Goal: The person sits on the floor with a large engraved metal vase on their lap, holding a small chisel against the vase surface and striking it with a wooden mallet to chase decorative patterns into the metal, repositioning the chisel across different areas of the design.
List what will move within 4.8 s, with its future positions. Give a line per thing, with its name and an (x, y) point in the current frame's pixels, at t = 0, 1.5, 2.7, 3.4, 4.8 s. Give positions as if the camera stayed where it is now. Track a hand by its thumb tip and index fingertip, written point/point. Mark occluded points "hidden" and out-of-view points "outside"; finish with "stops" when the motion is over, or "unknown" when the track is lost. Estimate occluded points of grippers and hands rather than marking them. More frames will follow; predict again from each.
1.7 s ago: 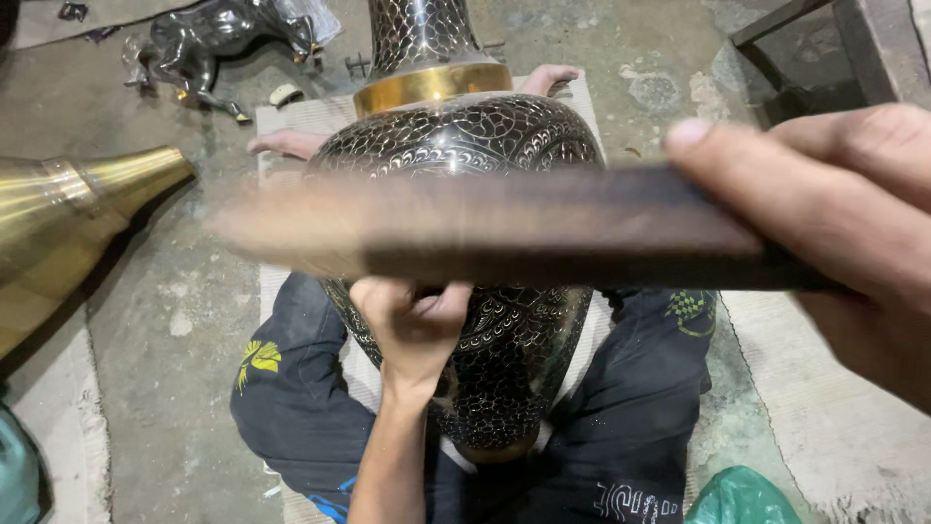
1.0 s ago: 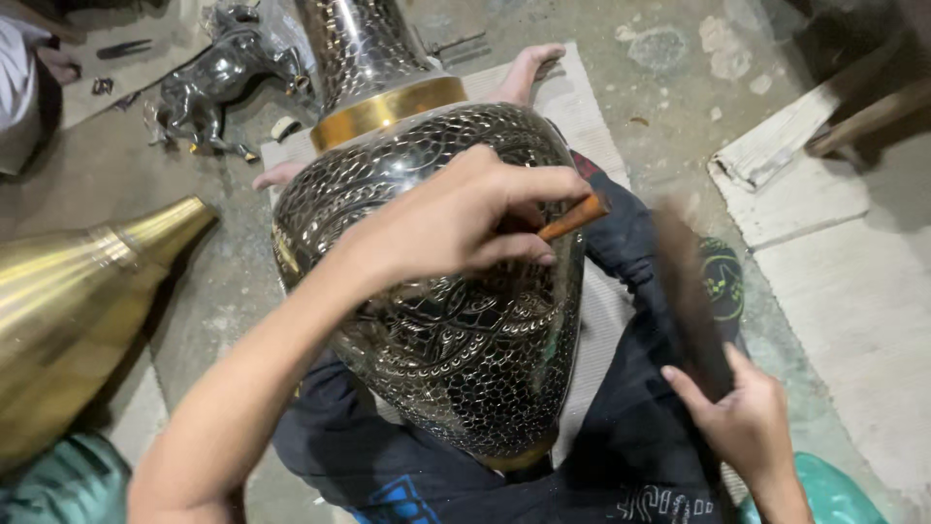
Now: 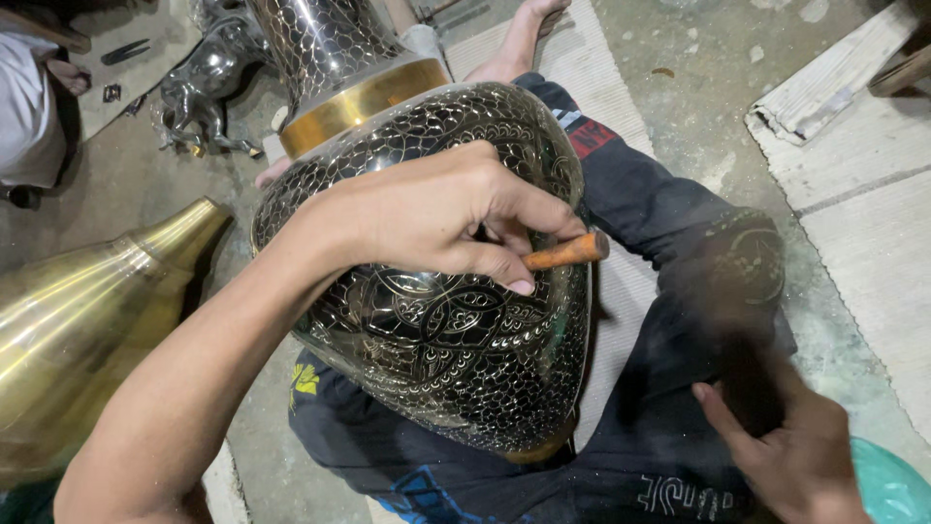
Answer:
small orange-handled chisel: (550, 258) (549, 257) (547, 253) (528, 246) (530, 250)
flat dark wooden mallet stick: (749, 349) (824, 305) (773, 341) (684, 282) (709, 294)
left hand: (528, 288)/(571, 242) (531, 292)/(553, 260) (525, 294)/(539, 253) (528, 288)/(522, 248) (529, 293)/(546, 238)
right hand: (711, 392)/(745, 355) (712, 388)/(732, 368) (727, 382)/(760, 346) (736, 359)/(745, 311) (781, 347)/(776, 323)

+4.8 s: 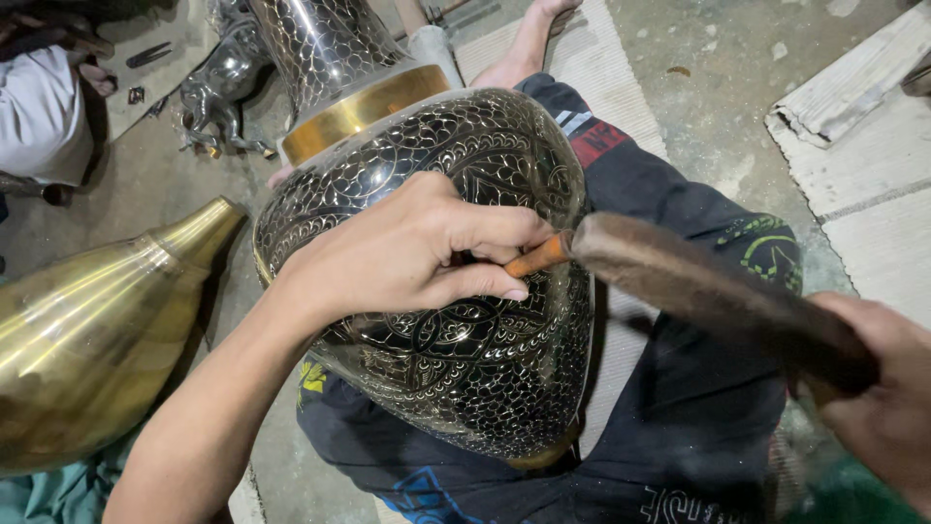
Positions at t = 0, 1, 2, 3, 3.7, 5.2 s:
small orange-handled chisel: (529, 261) (529, 256) (558, 261) (562, 290) (564, 292) (565, 301)
flat dark wooden mallet stick: (723, 301) (721, 294) (720, 318) (697, 384) (698, 404) (802, 407)
left hand: (528, 304)/(547, 249) (529, 294)/(549, 242) (535, 303)/(594, 245) (533, 325)/(617, 293) (529, 325)/(607, 300) (528, 328)/(576, 312)
right hand: (798, 359)/(793, 334) (802, 365)/(785, 325) (696, 399)/(733, 364) (677, 443)/(705, 410) (684, 456)/(709, 424) (686, 452)/(715, 433)

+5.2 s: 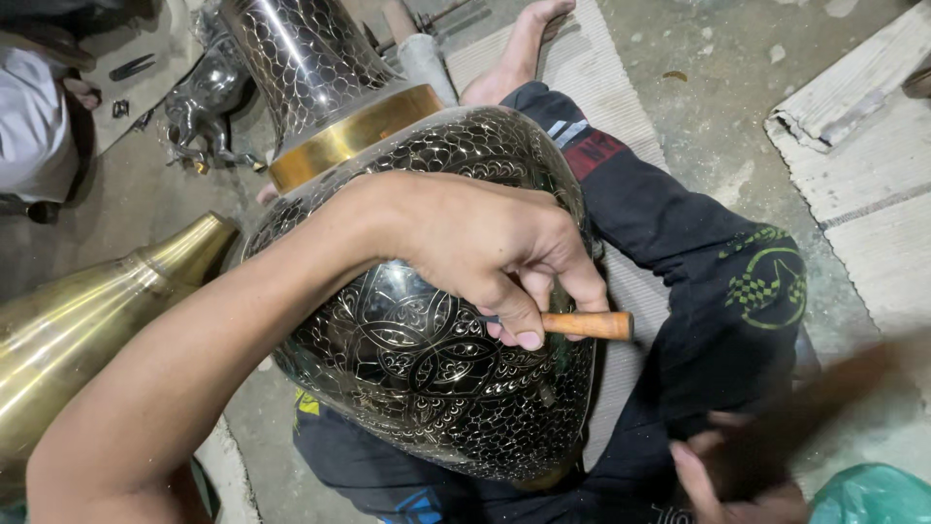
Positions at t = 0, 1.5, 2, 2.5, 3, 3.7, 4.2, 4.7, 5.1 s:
large black engraved metal vase: (420, 258) (420, 258) (420, 258) (420, 258) (420, 258) (429, 269) stops
small orange-handled chisel: (564, 323) (546, 312) (476, 237) (230, 356) (221, 315) (257, 342) (265, 319) (278, 297) (279, 314)
flat dark wooden mallet stick: (807, 415) (698, 357) (695, 343) (637, 378) (653, 333) (598, 414) stops
left hand: (527, 354)/(576, 334) (523, 352)/(562, 314) (477, 277)/(482, 240) (269, 350)/(245, 346) (253, 310)/(218, 297) (245, 329)/(254, 328) (239, 299)/(255, 299) (269, 268)/(294, 228) (254, 286)/(259, 284)
right hand: (690, 461)/(718, 441) (726, 414)/(729, 376) (694, 409)/(726, 365) (620, 409)/(645, 364) (637, 360)/(667, 302) (570, 196)/(537, 221) (609, 211)/(552, 211) (626, 250)/(593, 232) (650, 251)/(613, 245)

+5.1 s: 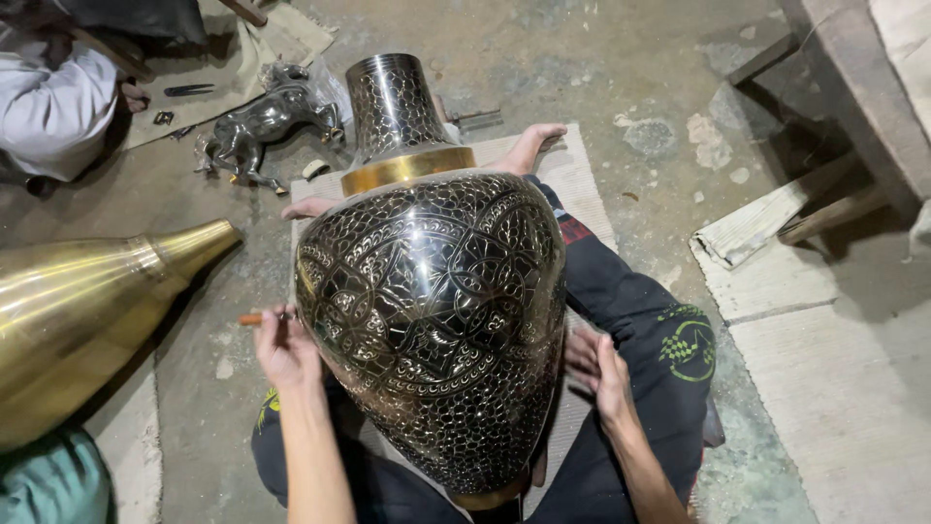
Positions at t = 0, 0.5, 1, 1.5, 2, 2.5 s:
small orange-handled chisel: (266, 317) (313, 393) (332, 341) (359, 322) (500, 255) (502, 265)
flat dark wooden mallet stick: (541, 460) (541, 464) (541, 463) (614, 390) (622, 351) (689, 300)
left hand: (252, 287)/(257, 287) (322, 385)/(313, 372) (353, 353)/(342, 331) (379, 337)/(369, 310) (501, 278)/(524, 228) (502, 294)/(523, 249)
right hand: (599, 322)/(570, 318) (520, 397)/(539, 375) (517, 382)/(525, 359) (632, 416)/(609, 370) (620, 423)/(630, 400) (678, 380)/(702, 351)

